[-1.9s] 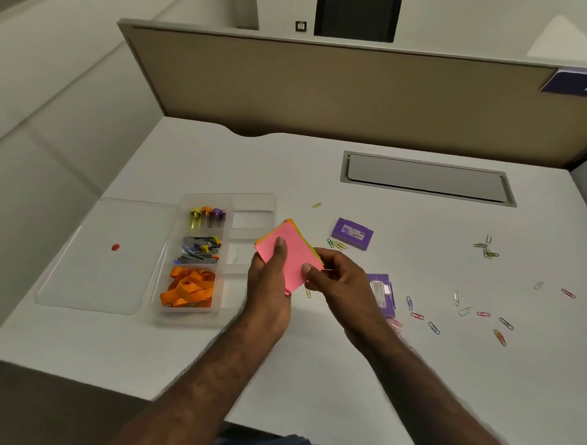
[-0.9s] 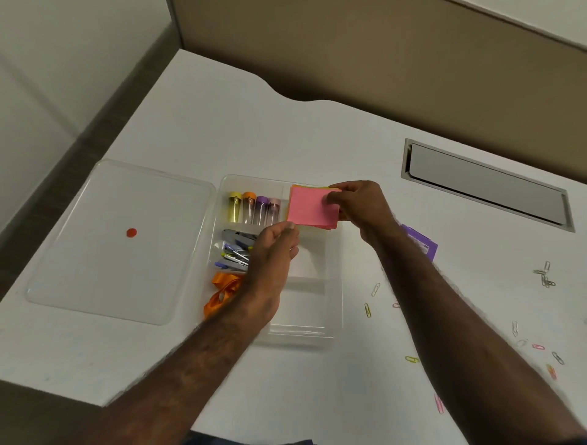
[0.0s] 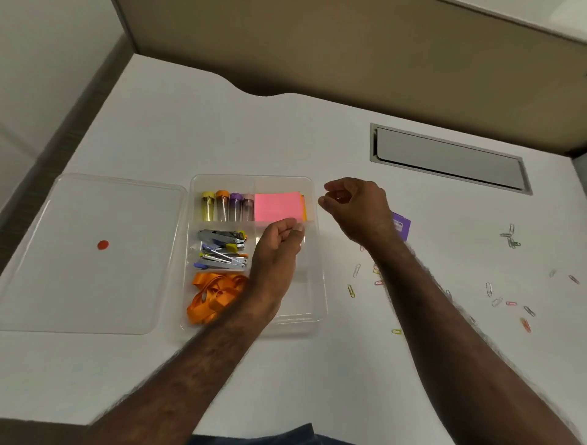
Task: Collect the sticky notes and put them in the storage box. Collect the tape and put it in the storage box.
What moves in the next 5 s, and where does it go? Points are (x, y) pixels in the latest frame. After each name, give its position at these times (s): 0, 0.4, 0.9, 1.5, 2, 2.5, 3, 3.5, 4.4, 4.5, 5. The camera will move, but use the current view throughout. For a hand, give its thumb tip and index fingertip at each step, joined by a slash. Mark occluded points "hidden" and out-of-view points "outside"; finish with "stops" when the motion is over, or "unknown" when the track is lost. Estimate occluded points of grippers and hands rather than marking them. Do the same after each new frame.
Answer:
purple and grey tape cassette: (433, 304) (433, 304) (433, 293) (460, 294) (411, 283) (391, 283) (392, 282) (394, 276) (330, 286) (323, 280) (295, 256)
purple and grey tape cassette: (399, 226) (399, 226) (399, 226) (399, 226) (399, 226) (390, 225) (419, 246) (399, 266) (329, 278) (323, 272) (293, 248)
left hand: (298, 226)/(296, 219) (382, 251)/(376, 242) (416, 295)/(403, 285) (430, 286)/(421, 281) (403, 283)/(387, 273) (381, 284)/(369, 274) (378, 282)/(370, 273) (390, 272)/(388, 261) (326, 274)/(324, 257) (329, 282)/(315, 253) (294, 275)/(277, 234)
right hand: (322, 195)/(330, 186) (395, 256)/(405, 246) (409, 305)/(430, 276) (440, 307)/(450, 274) (433, 268)/(424, 262) (392, 247)/(398, 221) (442, 253)/(426, 251) (425, 276)/(410, 269) (347, 264)/(346, 252) (343, 260)/(342, 248) (311, 249)/(314, 228)

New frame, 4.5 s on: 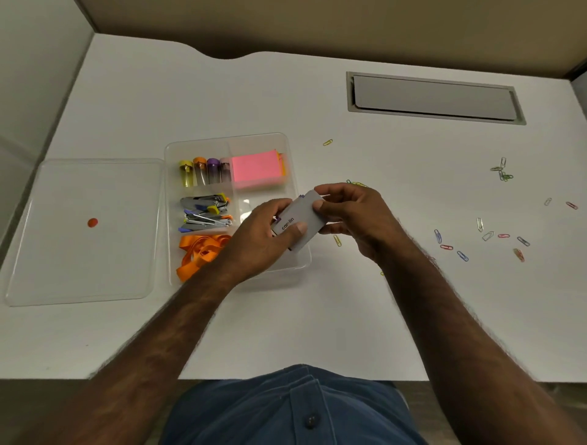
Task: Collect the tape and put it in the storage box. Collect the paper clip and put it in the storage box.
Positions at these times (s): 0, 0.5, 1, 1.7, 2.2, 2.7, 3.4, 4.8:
purple and grey tape cassette: (295, 223) (270, 205) (266, 203) (261, 204) hidden hidden hidden hidden
purple and grey tape cassette: (300, 219) (270, 200) (266, 198) (261, 200) (274, 206) stops
colored paper clips: (390, 269) (390, 269) (390, 269) (390, 269) (390, 269) (390, 269) (395, 249) (397, 258)
left hand: (304, 226)/(291, 202) (273, 226)/(253, 189) (262, 220)/(251, 181) (262, 216)/(252, 185) (317, 216)/(308, 188) (386, 257)/(357, 212) (422, 263)/(407, 227) (404, 194)/(381, 166)
right hand: (316, 204)/(316, 194) (284, 197)/(287, 178) (281, 214)/(269, 176) (276, 211)/(270, 188) (326, 209)/(325, 192) (468, 256)/(510, 238) (435, 260)/(450, 226) (439, 202)/(444, 169)

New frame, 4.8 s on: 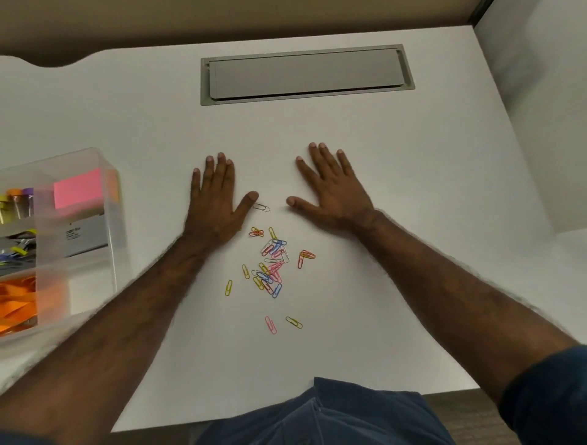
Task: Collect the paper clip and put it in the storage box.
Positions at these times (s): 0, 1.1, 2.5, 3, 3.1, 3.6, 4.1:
colored paper clips: (271, 266) (252, 248) (218, 289) (208, 289) (208, 289) (208, 289) (209, 294)
left hand: (251, 197)/(229, 166) (249, 294)/(250, 265) (207, 265)/(206, 266) (81, 272)/(78, 268) (66, 275)/(62, 271) (63, 279)/(65, 269) (213, 302)/(207, 266)
right hand: (292, 200)/(301, 159) (263, 288)/(262, 251) (249, 261)/(239, 255) (92, 276)/(81, 274) (69, 279)/(63, 278) (110, 263)/(95, 256) (228, 291)/(230, 244)

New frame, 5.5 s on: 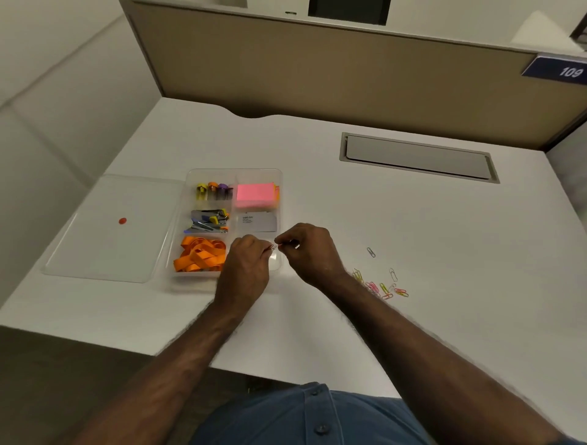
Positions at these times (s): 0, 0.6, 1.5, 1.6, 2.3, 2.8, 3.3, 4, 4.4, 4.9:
colored paper clips: (379, 287) (379, 287) (360, 288) (365, 288) (364, 292) (331, 260) (258, 250) (261, 257) stops
left hand: (267, 253)/(266, 246) (251, 251)/(250, 240) (350, 303)/(350, 275) (350, 302)/(352, 276) (350, 290)/(350, 292) (315, 260)/(316, 264) (251, 251)/(252, 242) (328, 281)/(331, 270) (347, 306)/(351, 286) (347, 300)/(359, 278)
right hand: (285, 244)/(278, 241) (275, 245)/(265, 238) (371, 290)/(385, 271) (367, 298)/(379, 275) (373, 295)/(364, 293) (342, 263)/(334, 258) (269, 245)/(261, 241) (353, 280)/(356, 268) (378, 324)/(398, 290) (373, 305)/(371, 278)

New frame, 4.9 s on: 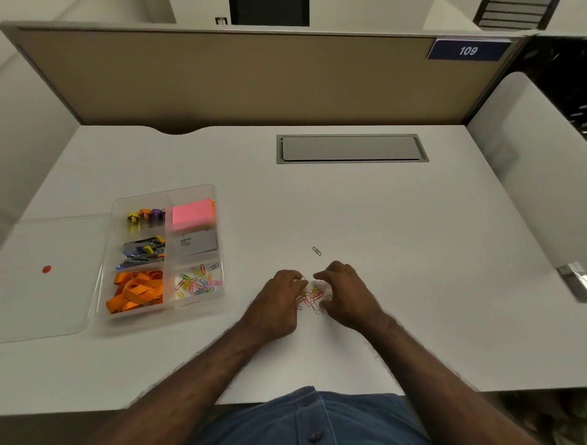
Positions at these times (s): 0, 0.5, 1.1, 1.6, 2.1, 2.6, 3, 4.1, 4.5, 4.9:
left hand: (296, 305)/(305, 280) (290, 304)/(298, 304) (276, 286)/(284, 282) (188, 264)/(192, 259) (188, 265)/(193, 257) (221, 267)/(220, 256) (289, 305)/(288, 283) (304, 307)/(300, 301) (299, 317)/(301, 310) (285, 299)/(288, 294)
right hand: (321, 304)/(317, 277) (320, 304)/(310, 305) (300, 283)/(291, 280) (208, 264)/(206, 260) (217, 265)/(211, 256) (244, 262)/(238, 250) (316, 300)/(312, 277) (325, 315)/(303, 292) (320, 308)/(314, 311) (302, 301)/(301, 300)

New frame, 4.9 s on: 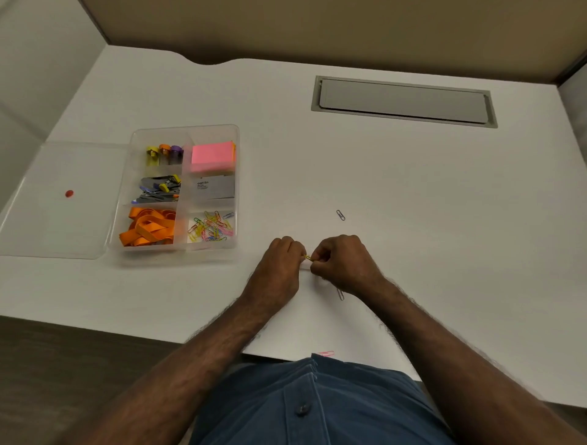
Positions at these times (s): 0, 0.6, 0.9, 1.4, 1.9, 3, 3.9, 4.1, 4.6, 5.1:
left hand: (298, 260)/(302, 256) (207, 215)/(206, 212) (190, 217)/(191, 210) (264, 262)/(266, 256) (333, 349)/(331, 323) (316, 278)/(316, 273) (308, 268)/(304, 268) (303, 265)/(296, 266) (223, 220)/(219, 224) (209, 220)/(210, 215)
right hand: (315, 266)/(314, 264) (225, 216)/(223, 215) (220, 208)/(213, 205) (301, 242)/(294, 236) (340, 307)/(339, 281) (332, 283)/(330, 283) (325, 279)/(333, 279) (328, 276)/(334, 280) (254, 235)/(256, 239) (265, 207)/(260, 203)

